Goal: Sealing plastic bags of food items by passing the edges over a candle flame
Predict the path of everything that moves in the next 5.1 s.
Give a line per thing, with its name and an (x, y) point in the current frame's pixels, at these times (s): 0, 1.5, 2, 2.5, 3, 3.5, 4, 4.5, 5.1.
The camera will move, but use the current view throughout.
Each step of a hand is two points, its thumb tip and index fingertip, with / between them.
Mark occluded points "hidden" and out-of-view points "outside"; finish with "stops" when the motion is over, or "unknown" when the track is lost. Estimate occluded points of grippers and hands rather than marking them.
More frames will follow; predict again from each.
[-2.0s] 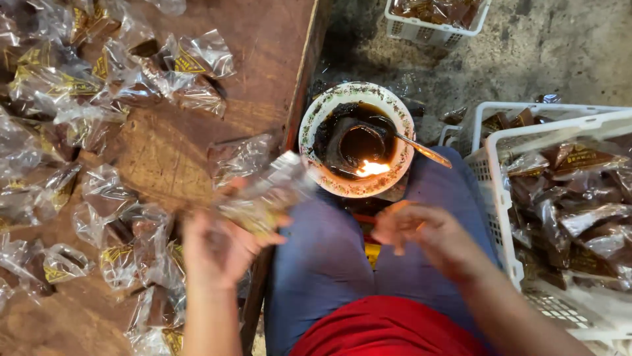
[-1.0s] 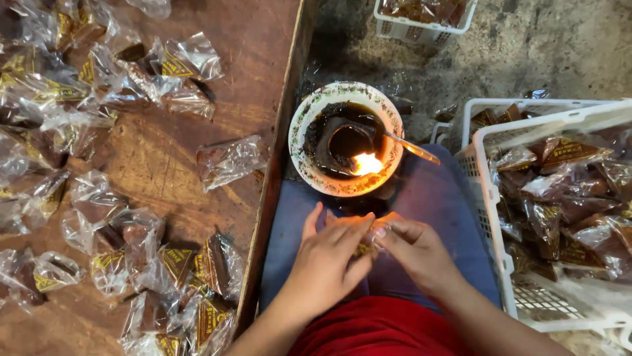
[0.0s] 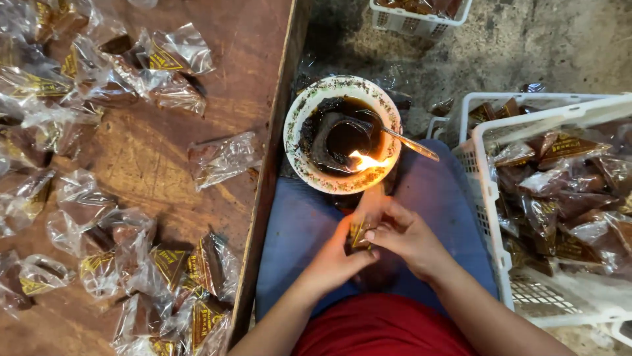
triangular brown snack in clear bag: (225, 158) (365, 239) (368, 236) (360, 203) (369, 234) (454, 203) (554, 166) stops
triangular brown snack in clear bag: (179, 52) (179, 52) (179, 52) (179, 52) (179, 52) (189, 50) (173, 31) (370, 233) (363, 267)
left hand: (374, 257)/(369, 219) (333, 241)/(341, 234) (370, 248)/(362, 215) (378, 228)/(362, 221) (353, 257)/(349, 188) (182, 80)/(183, 47) (177, 37)/(163, 42) (358, 268)/(347, 216) (334, 253)/(336, 239)
right hand: (373, 237)/(369, 213) (378, 247)/(368, 218) (393, 227)/(378, 223) (350, 186)/(354, 196) (376, 236)/(363, 223) (545, 167)/(462, 192) (487, 185)/(429, 192) (372, 269)/(366, 245) (390, 241)/(377, 233)

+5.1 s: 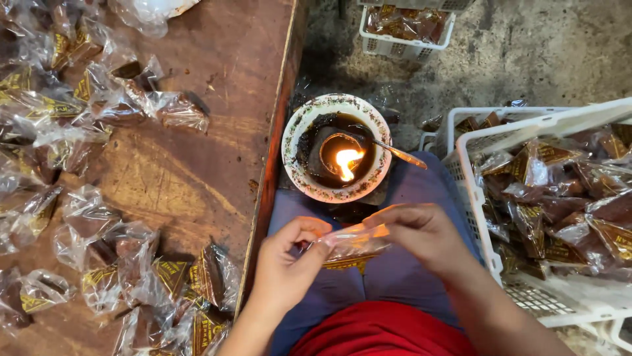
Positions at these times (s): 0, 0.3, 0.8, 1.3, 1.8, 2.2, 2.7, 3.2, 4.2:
triangular brown snack in clear bag: (355, 247) (364, 247) (362, 248) (365, 237) (358, 231) (350, 214) (429, 230) hidden hidden
triangular brown snack in clear bag: (180, 111) (180, 111) (180, 111) (180, 111) (180, 111) (180, 111) (180, 111) (204, 116) (356, 246)
left hand: (329, 246)/(331, 232) (345, 280)/(346, 249) (340, 280)/(340, 244) (366, 274)/(364, 222) (363, 257)/(374, 236) (358, 235)/(345, 215) (312, 191)/(312, 148) (197, 113)/(200, 104) (340, 227)/(342, 227)
right hand: (382, 235)/(369, 227) (398, 221)/(392, 225) (380, 238)/(371, 235) (390, 236)/(377, 235) (365, 224)/(359, 223) (349, 192)/(357, 199) (444, 233)/(404, 203) (482, 180)/(422, 197) (374, 292)/(350, 233)

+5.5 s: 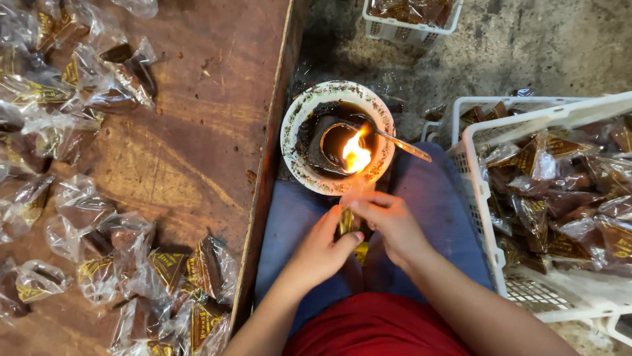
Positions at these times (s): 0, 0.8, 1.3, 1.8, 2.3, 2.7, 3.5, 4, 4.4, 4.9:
triangular brown snack in clear bag: (353, 213) (392, 253) (473, 218) (577, 172) stops
triangular brown snack in clear bag: (211, 268) (211, 268) (198, 234) (336, 262) (329, 267) (340, 214) (372, 253) hidden hidden hidden
triangular brown snack in clear bag: (133, 257) (133, 257) (133, 257) (133, 257) (133, 257) (133, 257) (133, 257) (136, 227) (344, 238) (343, 238)
left hand: (364, 237)/(352, 220) (285, 259)/(288, 212) (224, 234)/(200, 219) (327, 244)/(330, 248) (294, 212)/(313, 230) (326, 227)/(348, 226) (277, 235)/(277, 207) (144, 236)/(120, 213) (341, 280)/(312, 208) (318, 233)/(319, 234)
right hand: (346, 201)/(348, 202) (405, 248)/(396, 246) (383, 248)/(345, 257) (390, 214)/(396, 196) (365, 275)/(336, 239) (351, 193)/(351, 208) (395, 271)/(377, 248) (414, 226)/(389, 228) (348, 258)/(349, 229) (376, 236)/(371, 224)

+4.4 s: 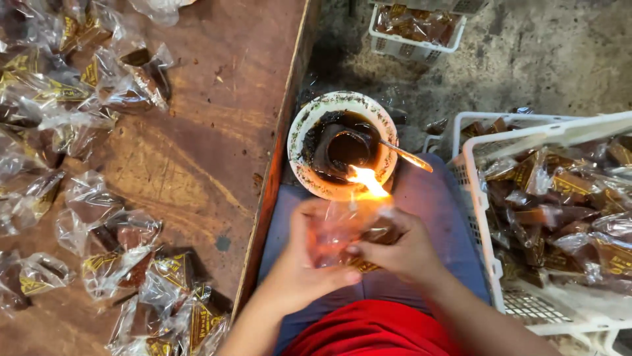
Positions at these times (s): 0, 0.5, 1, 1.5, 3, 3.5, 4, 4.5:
triangular brown snack in clear bag: (354, 235) (353, 234) (361, 215) (365, 215) hidden hidden hidden hidden
triangular brown snack in clear bag: (133, 230) (133, 230) (133, 230) (133, 230) (141, 218) (336, 244) (343, 233) (355, 241)
left hand: (351, 272)/(326, 203) (330, 228)/(331, 229) (360, 225)/(360, 215) (320, 196)/(327, 189) (163, 225)/(138, 201) (324, 243)/(333, 232) (340, 242)/(308, 187) (364, 248)/(363, 225)
right hand: (356, 256)/(358, 228) (384, 235)/(379, 224) (408, 204)/(410, 207) (362, 220)/(357, 212) (486, 180)/(422, 196) (370, 240)/(366, 190) (368, 235)/(367, 244) (364, 269)/(362, 228)

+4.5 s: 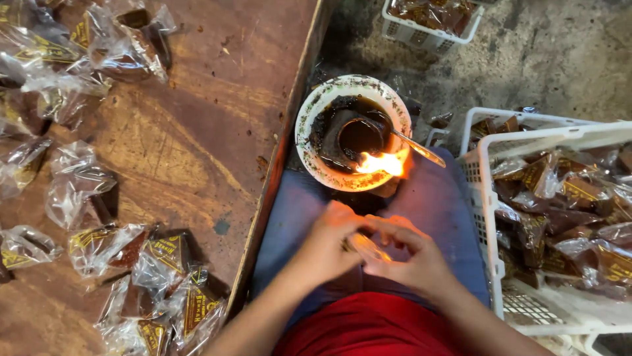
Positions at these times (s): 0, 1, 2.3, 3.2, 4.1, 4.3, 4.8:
triangular brown snack in clear bag: (164, 259) (164, 259) (362, 236) (368, 243) (384, 220) (374, 232) (372, 237)
left hand: (368, 249)/(369, 226) (346, 265)/(354, 212) (362, 272)/(358, 226) (385, 269)/(371, 208) (364, 231)/(362, 206) (378, 244)/(368, 212) (356, 281)/(349, 216)
right hand: (369, 271)/(369, 230) (399, 262)/(386, 243) (398, 224)/(399, 224) (379, 242)/(382, 241) (389, 198)/(387, 208) (383, 204)/(387, 213) (375, 261)/(368, 228)

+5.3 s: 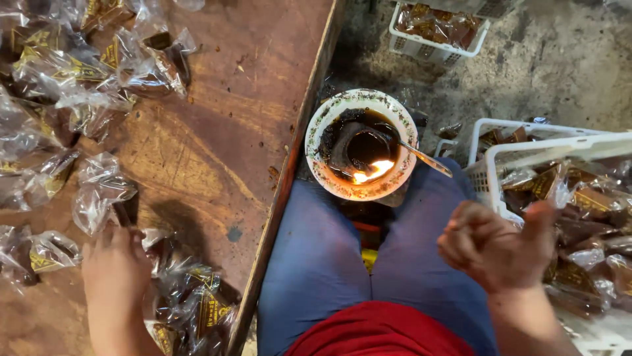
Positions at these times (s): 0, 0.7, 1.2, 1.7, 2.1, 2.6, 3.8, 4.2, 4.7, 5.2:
triangular brown snack in clear bag: (153, 247) (244, 231) (372, 267) (378, 239) (379, 223) (374, 225) hidden hidden hidden hidden
triangular brown snack in clear bag: (103, 188) (103, 188) (103, 188) (103, 188) (103, 188) (103, 188) (348, 241) (364, 255) (382, 252) (372, 231)
left hand: (133, 245)/(134, 240) (203, 229)/(213, 215) (349, 240)/(348, 251) (362, 246)/(379, 210) (381, 257)/(382, 236) (355, 250)/(364, 192) (328, 240)/(331, 216) (342, 226)/(339, 251) (369, 253)/(375, 226) (327, 200)/(341, 200)
right hand: (548, 202)/(457, 230) (410, 254)/(398, 224) (400, 239)/(399, 215) (387, 263)/(385, 267) (373, 218)/(369, 223) (366, 228)/(365, 218) (388, 267)/(387, 190) (408, 232)/(408, 217) (394, 248)/(383, 255) (379, 247)/(374, 227)

